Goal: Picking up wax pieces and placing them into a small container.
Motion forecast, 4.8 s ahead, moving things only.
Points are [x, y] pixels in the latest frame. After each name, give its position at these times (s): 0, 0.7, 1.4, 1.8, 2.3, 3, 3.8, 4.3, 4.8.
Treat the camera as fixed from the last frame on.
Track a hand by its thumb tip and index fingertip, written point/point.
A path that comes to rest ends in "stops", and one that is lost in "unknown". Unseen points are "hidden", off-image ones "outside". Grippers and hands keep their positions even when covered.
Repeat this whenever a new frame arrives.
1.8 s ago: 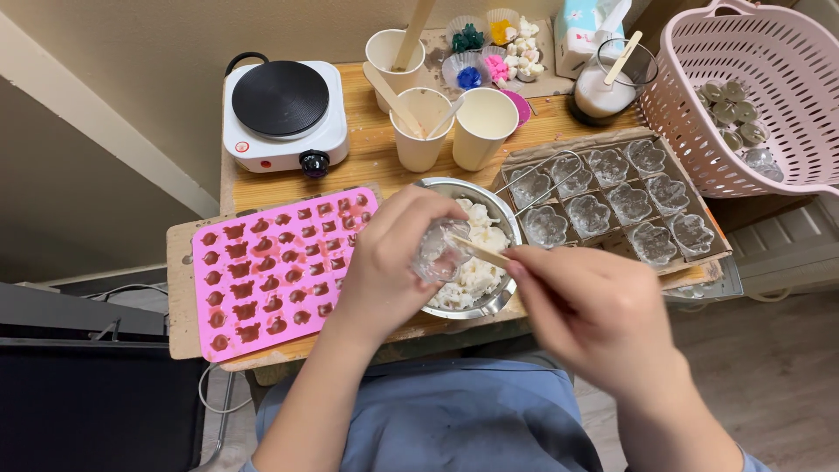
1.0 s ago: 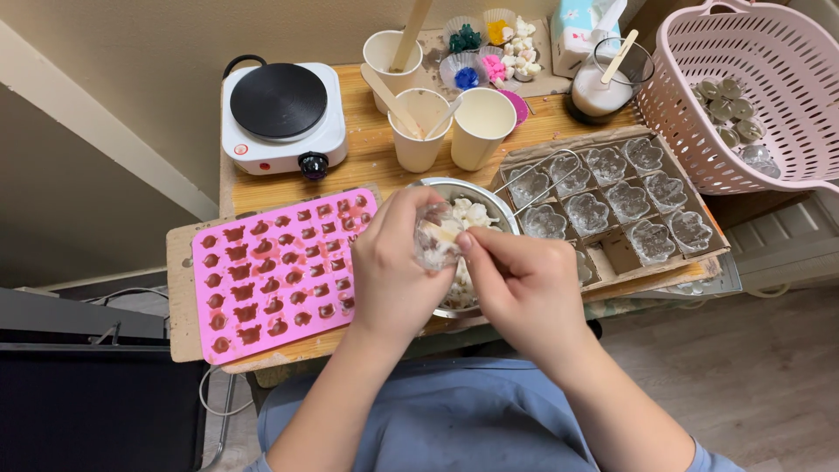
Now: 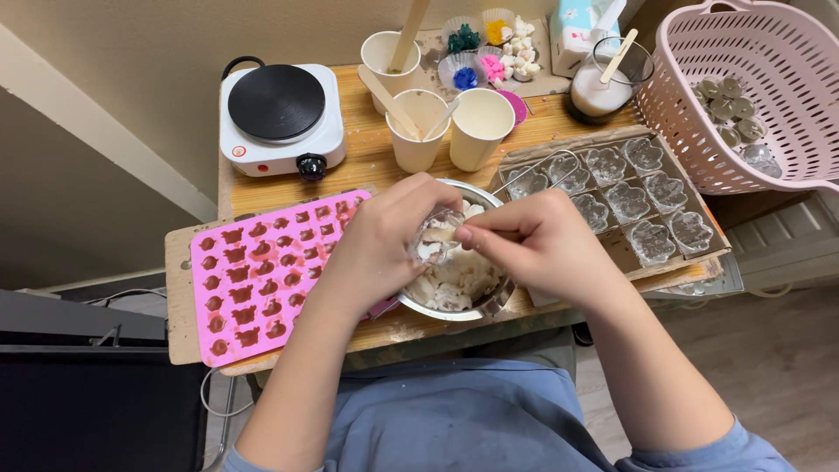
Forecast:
clear flower-shaped glass cup: [434, 237] [417, 224] [401, 210] [411, 246] [441, 260] [446, 266] [448, 295] [454, 310] [460, 322]
wooden craft stick: [443, 235] [450, 237] [471, 259] [504, 244] [448, 249] [459, 254] [464, 283] [461, 311] [460, 316]
left hand: [443, 250]/[451, 207] [420, 210]/[440, 191] [413, 238]/[410, 177] [437, 275]/[430, 215] [452, 288]/[455, 225] [463, 291]/[450, 235] [468, 318]/[467, 269] [467, 351]/[484, 294] [466, 378]/[493, 319]
right hand: [466, 238]/[467, 239] [494, 242]/[492, 225] [509, 269]/[496, 250] [539, 256]/[534, 237] [490, 274]/[478, 246] [512, 293]/[491, 261] [536, 327]/[502, 280] [587, 391]/[513, 301] [595, 404]/[503, 310]

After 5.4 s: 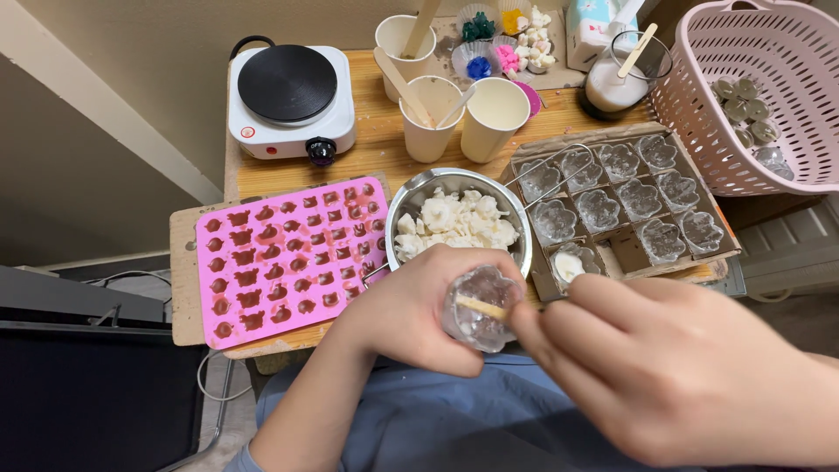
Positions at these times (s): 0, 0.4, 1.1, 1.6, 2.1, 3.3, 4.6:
clear flower-shaped glass cup: [481, 309] [480, 309] [482, 342] [469, 339] [471, 330] [464, 316] [457, 323]
wooden craft stick: [482, 307] [489, 304] [480, 346] [479, 341] [493, 315] [485, 296] [476, 305]
left hand: [477, 365]/[512, 308] [473, 368]/[507, 316] [460, 397]/[510, 352] [463, 375]/[506, 325] [474, 353]/[508, 309] [467, 337]/[492, 290] [448, 357]/[469, 311]
right hand: [591, 385]/[528, 304] [623, 385]/[542, 292] [614, 408]/[529, 335] [603, 414]/[526, 334] [595, 377]/[536, 301] [588, 352]/[532, 284] [562, 351]/[517, 289]

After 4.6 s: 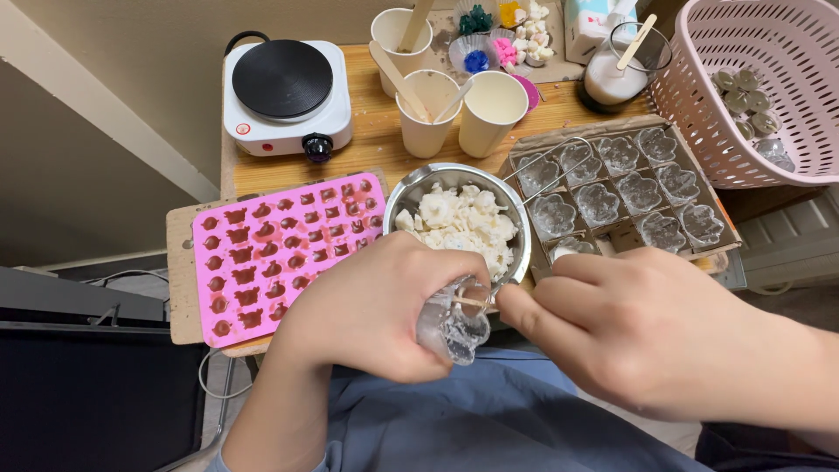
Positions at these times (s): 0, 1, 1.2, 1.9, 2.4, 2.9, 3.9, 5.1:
clear flower-shaped glass cup: [455, 321] [471, 277] [468, 271] [401, 258] [428, 262] [447, 259] [400, 272] [624, 228]
wooden craft stick: [473, 303] [477, 297] [475, 283] [474, 247] [481, 277] [463, 279] [473, 267] [650, 247]
left hand: [446, 356]/[467, 309] [449, 279]/[465, 238] [444, 274]/[464, 224] [416, 264]/[397, 217] [427, 275]/[430, 220] [437, 281]/[452, 222] [433, 309]/[397, 222] [588, 273]/[613, 198]
right hand: [560, 348]/[515, 287] [494, 310]/[477, 306] [505, 293]/[485, 297] [509, 268]/[497, 241] [516, 294]/[509, 267] [481, 299]/[472, 280] [516, 288]/[496, 259] [676, 272]/[665, 260]

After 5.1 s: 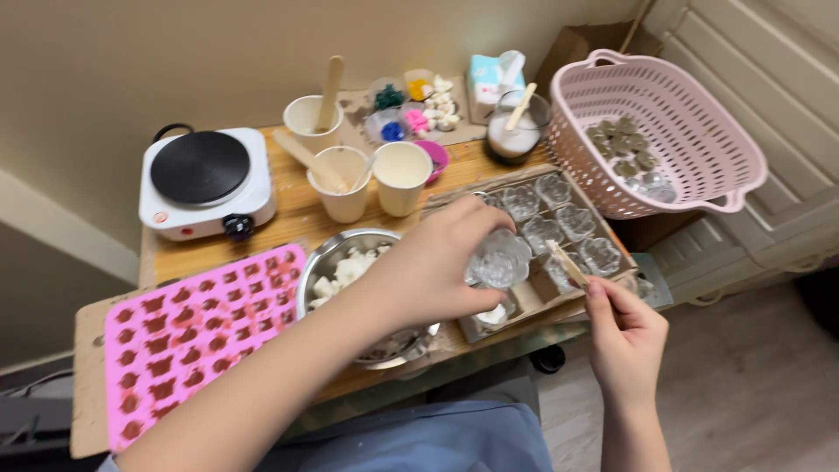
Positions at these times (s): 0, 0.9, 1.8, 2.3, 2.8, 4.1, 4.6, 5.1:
clear flower-shaped glass cup: [498, 260] [529, 262] stops
wooden craft stick: [570, 266] [573, 256] [566, 256] [547, 256] [452, 241] [408, 261] [398, 264] [399, 264]
flower-shaped glass cup with white wax: [493, 312] [493, 312] [482, 289] [475, 240] [365, 240] [352, 258] [349, 255] [356, 258]
left hand: [500, 299]/[509, 231] [498, 289]/[512, 244] [459, 318]/[467, 271] [463, 281]/[475, 223] [406, 269]/[382, 205] [376, 279]/[382, 235] [376, 270]/[366, 224] [390, 274]/[370, 224]
right hand: [594, 286]/[585, 276] [594, 275]/[574, 274] [588, 278]/[568, 275] [566, 275]/[542, 287] [478, 258]/[450, 260] [422, 276]/[425, 268] [421, 268]/[423, 277] [418, 269]/[417, 267]

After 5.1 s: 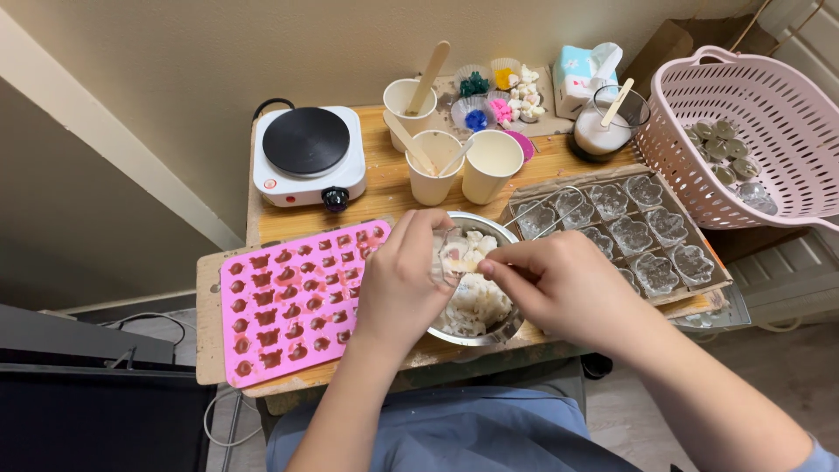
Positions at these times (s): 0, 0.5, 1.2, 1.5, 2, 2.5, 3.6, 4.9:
left hand: [456, 273]/[446, 223] [465, 295]/[447, 240] [457, 275]/[442, 222] [435, 271]/[441, 230] [446, 276]/[444, 231] [455, 277]/[449, 230] [436, 275]/[430, 223] [457, 291]/[462, 243]
right hand: [488, 272]/[485, 269] [526, 288]/[513, 264] [511, 286]/[506, 267] [492, 288]/[486, 283] [481, 288]/[465, 290] [473, 278]/[459, 284] [464, 251]/[485, 277] [476, 254]/[503, 271]

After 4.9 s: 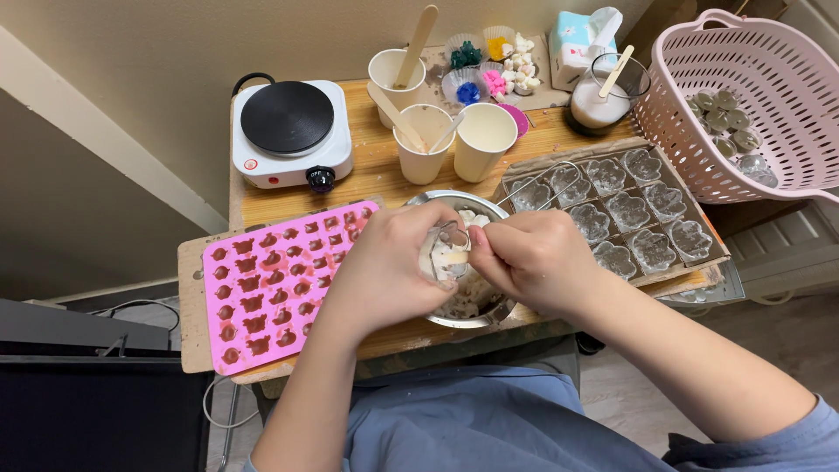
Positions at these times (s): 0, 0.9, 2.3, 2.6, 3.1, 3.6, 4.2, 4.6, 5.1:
wooden craft stick: [458, 258] [459, 252] [470, 254] [483, 259] [476, 289] [465, 289] [457, 289] [463, 281] [477, 281]
flower-shaped glass cup with white wax: [446, 253] [453, 246] [452, 247] [442, 252] [452, 277] [445, 270] [443, 262] [439, 265] [452, 281]
left hand: [451, 278]/[455, 228] [454, 270]/[459, 223] [464, 272]/[457, 218] [454, 270]/[454, 220] [445, 288]/[458, 242] [442, 285]/[449, 241] [442, 272]/[440, 224] [432, 281]/[440, 231] [437, 292]/[456, 250]
right hand: [470, 239]/[499, 256] [476, 231]/[500, 255] [492, 270]/[514, 258] [510, 275]/[537, 267] [528, 310]/[509, 281] [520, 316]/[500, 284] [480, 303]/[488, 286] [517, 301]/[490, 266] [534, 299]/[517, 271]

